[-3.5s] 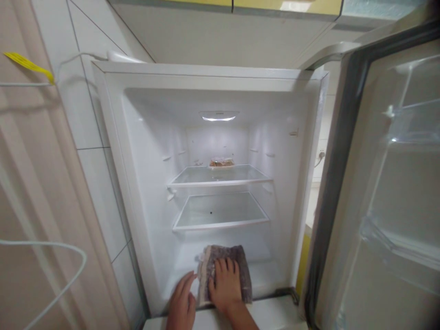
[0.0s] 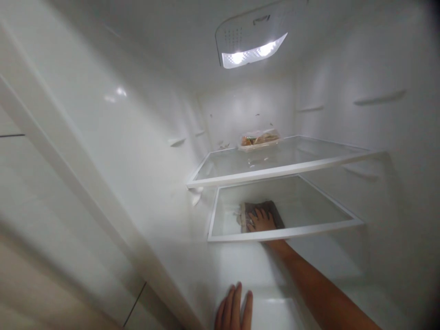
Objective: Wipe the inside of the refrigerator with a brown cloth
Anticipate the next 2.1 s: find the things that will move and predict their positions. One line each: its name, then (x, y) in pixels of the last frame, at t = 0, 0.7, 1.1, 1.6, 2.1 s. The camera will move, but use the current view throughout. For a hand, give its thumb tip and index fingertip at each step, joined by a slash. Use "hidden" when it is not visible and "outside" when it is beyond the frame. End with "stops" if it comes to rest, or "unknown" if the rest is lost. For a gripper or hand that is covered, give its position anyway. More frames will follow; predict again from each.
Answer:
brown cloth: (261, 219) (248, 273) (240, 231) (242, 229) (299, 299)
left hand: (252, 312)/(250, 293) (247, 313)/(246, 289) (253, 310)/(252, 292) (249, 315)/(253, 294) (266, 329)/(250, 289)
right hand: (248, 229)/(249, 217) (234, 315)/(225, 285) (226, 242)/(225, 228) (226, 240)/(225, 227) (279, 314)/(271, 281)

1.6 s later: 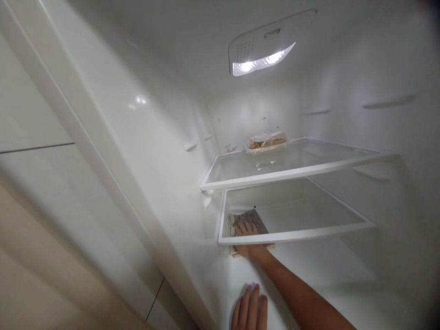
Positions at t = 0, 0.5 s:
brown cloth: (250, 231) (310, 302)
left hand: (260, 317)/(263, 296) outside/(261, 291)
right hand: (234, 241)/(233, 229) (290, 316)/(281, 283)

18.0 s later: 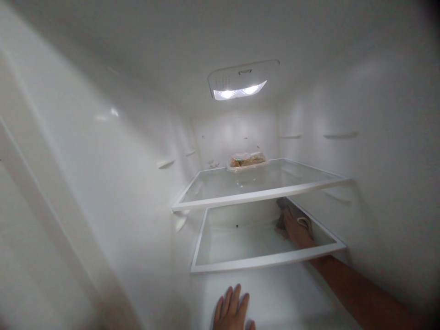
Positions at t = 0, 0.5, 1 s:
brown cloth: hidden (314, 245) (356, 292)

